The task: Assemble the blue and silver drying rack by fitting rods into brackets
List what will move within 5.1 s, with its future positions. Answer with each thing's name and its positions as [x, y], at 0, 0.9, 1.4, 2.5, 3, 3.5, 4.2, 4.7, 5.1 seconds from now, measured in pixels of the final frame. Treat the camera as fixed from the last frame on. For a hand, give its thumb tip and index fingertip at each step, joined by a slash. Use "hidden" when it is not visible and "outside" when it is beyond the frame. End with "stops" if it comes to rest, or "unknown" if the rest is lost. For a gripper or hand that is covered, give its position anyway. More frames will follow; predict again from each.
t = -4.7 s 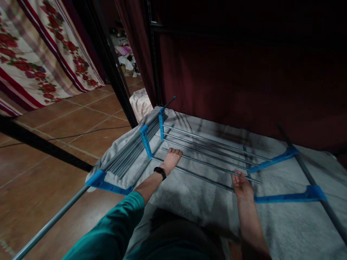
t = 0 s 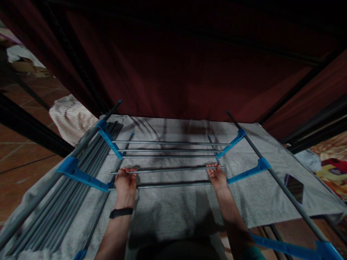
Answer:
left hand: [125, 169]/[124, 172] [103, 176]/[119, 174] [104, 178]/[119, 174] [136, 165]/[134, 168] [146, 167]/[144, 173] [158, 170]/[158, 169] [159, 172]/[165, 170] [138, 159]/[135, 157] [118, 147]/[103, 141]
right hand: [218, 164]/[216, 165] [218, 164]/[218, 167] [219, 165]/[218, 167] [217, 169]/[218, 170] [211, 167]/[213, 168] [208, 163]/[211, 166] [210, 167]/[215, 169] [224, 156]/[231, 151] [227, 146]/[230, 141]

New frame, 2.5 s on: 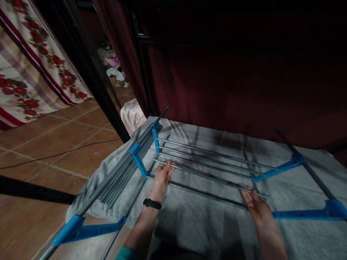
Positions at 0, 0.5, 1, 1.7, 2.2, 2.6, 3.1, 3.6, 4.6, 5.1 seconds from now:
left hand: [171, 162]/[169, 163] [179, 166]/[176, 170] [188, 172]/[189, 171] [187, 174]/[193, 174] [173, 157]/[171, 154] [162, 143]/[152, 135] unknown
right hand: [253, 192]/[254, 193] [247, 187]/[249, 189] [242, 181]/[246, 186] [244, 187]/[250, 191] [266, 179]/[277, 176] [272, 169]/[277, 164] [274, 167]/[275, 166] [275, 169]/[276, 168] [260, 177]/[261, 169] [258, 182]/[263, 179]

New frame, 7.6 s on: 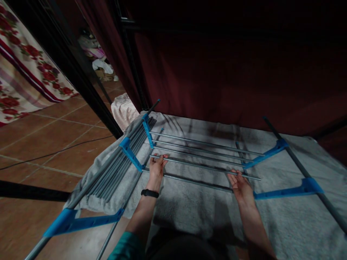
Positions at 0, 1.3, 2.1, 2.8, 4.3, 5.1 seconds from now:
silver metal rod: [201, 166] [202, 167] [202, 168] [201, 168] [202, 163] [206, 159]
left hand: [163, 156]/[157, 155] [176, 165]/[181, 163] stops
right hand: [237, 174]/[240, 177] [238, 173]/[240, 175] [237, 173]/[240, 175] [239, 172]/[240, 174] [242, 169]/[240, 172] [250, 162]/[245, 161]

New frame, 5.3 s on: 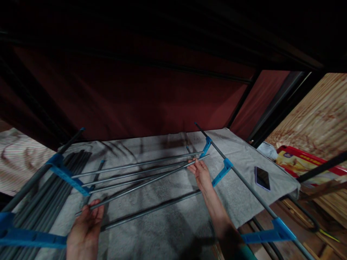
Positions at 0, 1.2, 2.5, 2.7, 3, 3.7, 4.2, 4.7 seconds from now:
silver metal rod: [156, 179] [158, 186] [163, 189] [163, 189] [163, 189] [163, 190] [157, 189] [156, 189]
left hand: [91, 208]/[89, 206] [118, 198]/[114, 200] [142, 202]/[139, 197] [140, 202]/[139, 198] [136, 202]/[138, 203] [135, 204]/[139, 201] [130, 204]/[136, 200] [130, 201]/[132, 198]
right hand: [196, 160]/[194, 161] [195, 173]/[196, 174] [195, 178]/[196, 176] [195, 178]/[196, 176] [196, 177]/[196, 177] [195, 178]/[195, 177] [194, 177]/[195, 176] [194, 174]/[195, 174]

